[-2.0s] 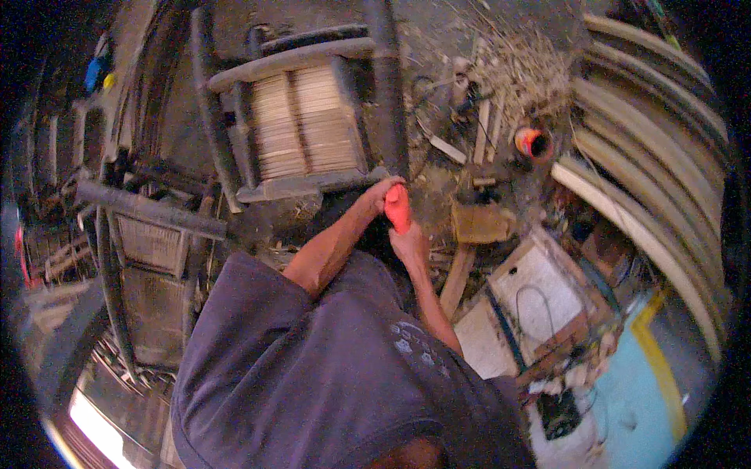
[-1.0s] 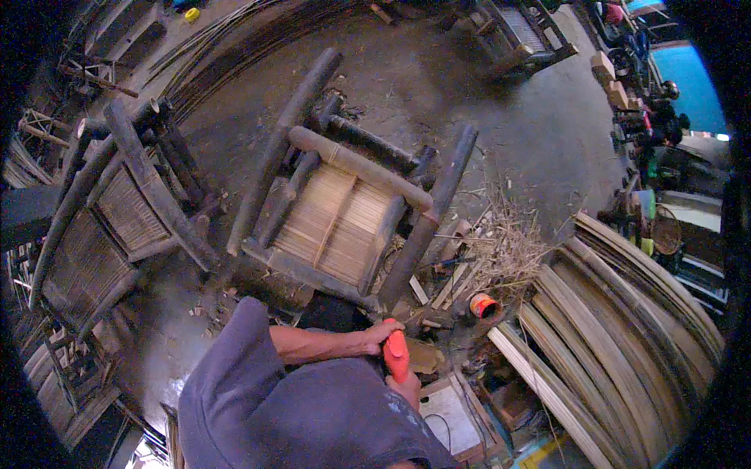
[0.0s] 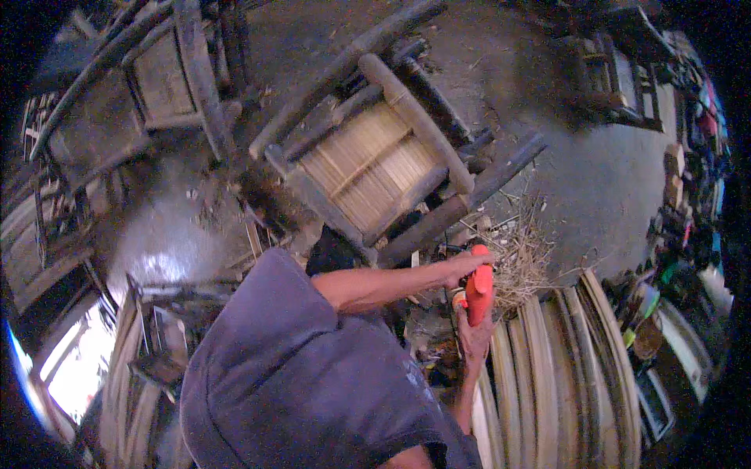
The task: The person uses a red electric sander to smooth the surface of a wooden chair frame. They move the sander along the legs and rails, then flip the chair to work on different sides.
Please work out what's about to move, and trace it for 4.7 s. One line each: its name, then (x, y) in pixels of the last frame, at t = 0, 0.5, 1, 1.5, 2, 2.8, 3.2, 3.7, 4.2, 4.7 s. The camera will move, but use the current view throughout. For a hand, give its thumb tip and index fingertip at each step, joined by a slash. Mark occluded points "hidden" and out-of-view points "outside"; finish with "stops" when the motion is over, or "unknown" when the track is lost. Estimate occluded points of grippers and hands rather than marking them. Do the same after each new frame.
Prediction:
red electric power tool: (479, 288) (488, 257) (489, 249) (496, 239) (502, 231) (501, 228) (512, 229) (533, 276) (431, 357) (413, 350)
dark bamboo chair with slatted back: (381, 147) (381, 147) (381, 147) (381, 147) (381, 147) (381, 147) (381, 147) (381, 147) (395, 154) (404, 181)
left hand: (497, 261)/(492, 268) (495, 225)/(492, 232) (494, 217)/(492, 225) (496, 208)/(496, 214) (497, 201)/(498, 208) (498, 198)/(497, 203) (505, 199)/(506, 204) (423, 178)/(406, 173) (325, 156)/(307, 145) (341, 209)/(321, 200)
right hand: (461, 310)/(496, 289) (482, 279)/(487, 271) (482, 272)/(486, 266) (491, 263)/(496, 261) (500, 251)/(505, 250) (492, 249)/(494, 250) (505, 253)/(507, 252) (519, 306)/(522, 301) (424, 360)/(425, 356) (396, 365)/(399, 364)

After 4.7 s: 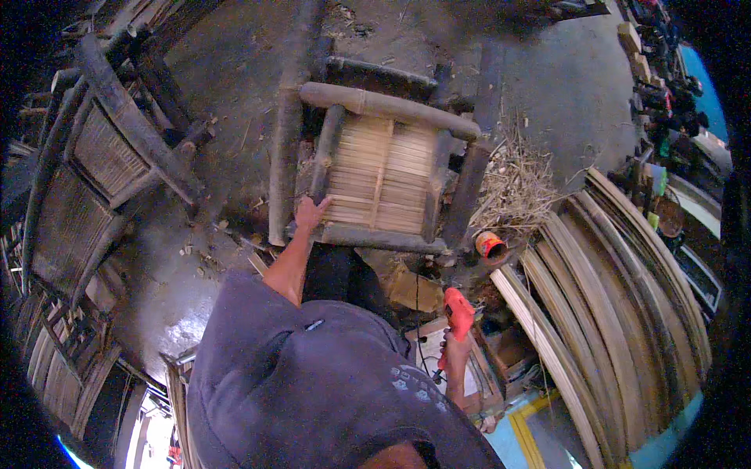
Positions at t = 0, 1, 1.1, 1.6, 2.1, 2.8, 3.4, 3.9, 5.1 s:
red electric power tool: (459, 312) (316, 296) (312, 293) (302, 284) (298, 283) (297, 274) (292, 267) (296, 281) (271, 291)
left hand: (331, 199)/(307, 199) (301, 269)/(310, 268) (300, 267)/(307, 266) (292, 258)/(300, 257) (288, 256)/(295, 255) (287, 246)/(294, 249) (284, 242)/(291, 242) (288, 253)/(296, 255) (263, 257)/(277, 264)
right hand: (448, 333)/(450, 331) (334, 320)/(333, 288) (330, 316)/(328, 284) (318, 308)/(317, 275) (315, 304)/(314, 272) (312, 295)/(311, 266) (309, 288)/(310, 262) (311, 304)/(311, 271) (273, 328)/(275, 297)

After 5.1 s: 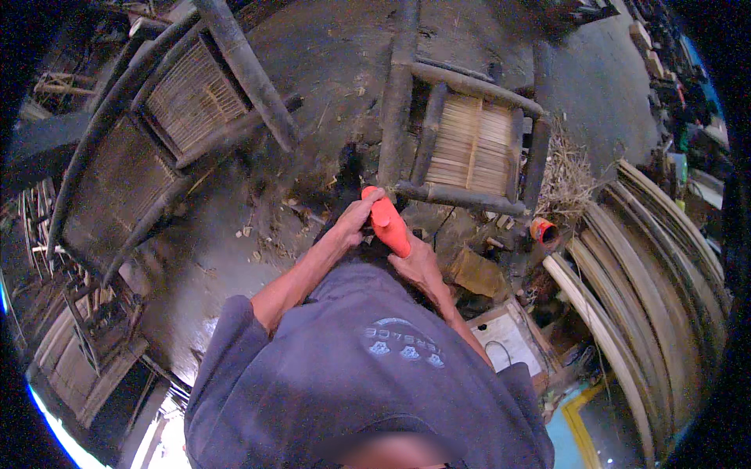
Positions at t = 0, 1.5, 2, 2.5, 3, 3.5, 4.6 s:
red electric power tool: (387, 223) (416, 108) (417, 104) (417, 101) (411, 87) stops
left hand: (380, 190)/(388, 204) (427, 88)/(421, 108) (427, 86)/(420, 108) (423, 83)/(419, 103) (421, 70)/(418, 85) (418, 68)/(416, 82) (415, 75)/(414, 85)
right hand: (392, 257)/(396, 224) (406, 114)/(412, 124) (405, 107)/(412, 120) (407, 102)/(413, 113) (400, 93)/(408, 104) (398, 89)/(404, 99) (401, 95)/(407, 101)

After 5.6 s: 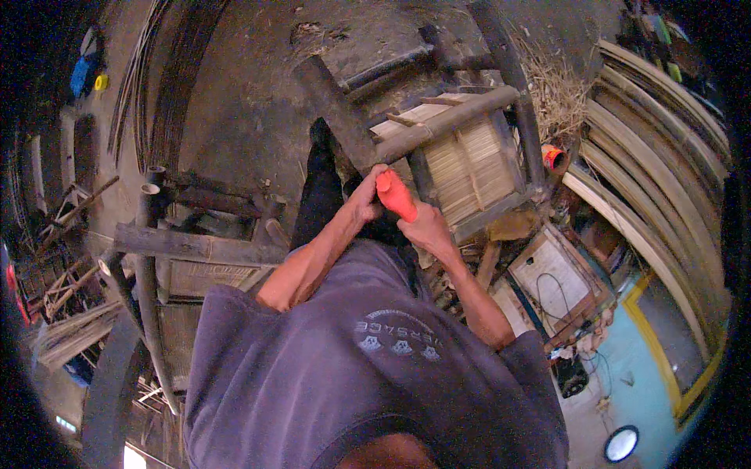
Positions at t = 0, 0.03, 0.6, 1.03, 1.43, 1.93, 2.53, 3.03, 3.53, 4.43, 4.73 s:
red electric power tool: (394, 193) (394, 193) (370, 184) (372, 188) (386, 208) (432, 311) (400, 339) (404, 347) (403, 333) (414, 321) (397, 316)
dark bamboo chair with slatted back: (446, 134) (446, 134) (446, 134) (446, 134) (446, 134) (446, 134) (446, 134) (425, 146) (444, 136) (474, 57) (491, 51)
left hand: (384, 164)/(394, 171) (383, 164)/(394, 171) (361, 158)/(369, 163) (362, 162)/(370, 167) (373, 173)/(384, 181) (378, 196)/(373, 194) (366, 181)/(370, 182) (348, 176)/(370, 173) (414, 158)/(403, 148) (487, 33)/(453, 19) (502, 23)/(470, 2)
right hand: (402, 221)/(406, 209) (402, 221)/(406, 209) (382, 208)/(382, 187) (386, 212)/(387, 192) (389, 242)/(392, 222) (420, 325)/(431, 318) (390, 328)/(393, 323) (393, 343)/(395, 338) (394, 325)/(397, 327) (400, 316)/(405, 313) (389, 313)/(394, 310)

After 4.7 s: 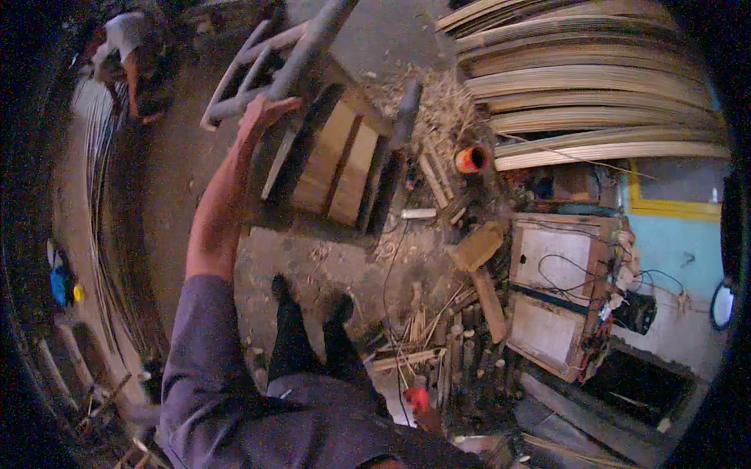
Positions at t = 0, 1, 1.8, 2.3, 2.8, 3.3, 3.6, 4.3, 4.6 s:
red electric power tool: (417, 397) (408, 389) (409, 370) (404, 360) (398, 376) (395, 393) (388, 381) (390, 406) (384, 422)
dark bamboo chair with slatted back: (323, 129) (344, 141) (314, 111) (323, 118) (344, 144) (319, 163) (313, 161) (309, 158) (277, 162)
left hand: (297, 106)/(273, 106) (308, 183)/(281, 152) (251, 128)/(241, 95) (271, 159)/(269, 117) (280, 219)/(278, 185) (214, 237)/(219, 213) (243, 236)/(239, 205) (376, 245)/(382, 228) (302, 272)/(317, 241)
right hand: (407, 398)/(410, 394) (404, 396)/(408, 395) (402, 380)/(406, 381) (397, 373)/(400, 374) (389, 388)/(400, 387) (386, 406)/(392, 408) (381, 391)/(386, 393) (382, 422)/(384, 423) (375, 427)/(377, 428)

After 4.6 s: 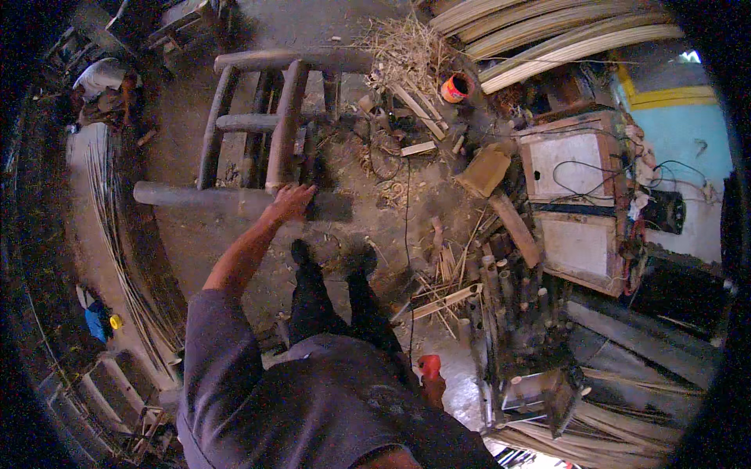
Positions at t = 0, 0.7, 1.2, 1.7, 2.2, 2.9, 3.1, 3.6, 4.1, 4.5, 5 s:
red electric power tool: (429, 367) (454, 302) (451, 300) (461, 276) (479, 267) (491, 262) (487, 242) (474, 209) (474, 197) (459, 168) (455, 140)
dark bamboo chair with slatted back: (256, 129) (266, 159) (256, 159) (266, 154) (261, 162) (286, 177) stops
left hand: (305, 221)/(312, 188) (292, 255)/(299, 239) (292, 253)/(294, 238) (326, 205)/(317, 183) (307, 162)/(295, 142) (330, 192)/(325, 170) (326, 198)/(314, 175) (343, 223)/(321, 206) (378, 283)/(368, 287) (340, 274)/(336, 277) (360, 209)/(356, 214)
right hand: (420, 374)/(423, 375) (452, 319)/(456, 324) (443, 308)/(448, 310) (449, 275)/(454, 277) (468, 275)/(473, 276) (483, 272)/(486, 269) (478, 250)/(477, 246) (468, 219)/(469, 216) (467, 204)/(468, 199) (448, 177)/(447, 170) (476, 159)/(475, 153)

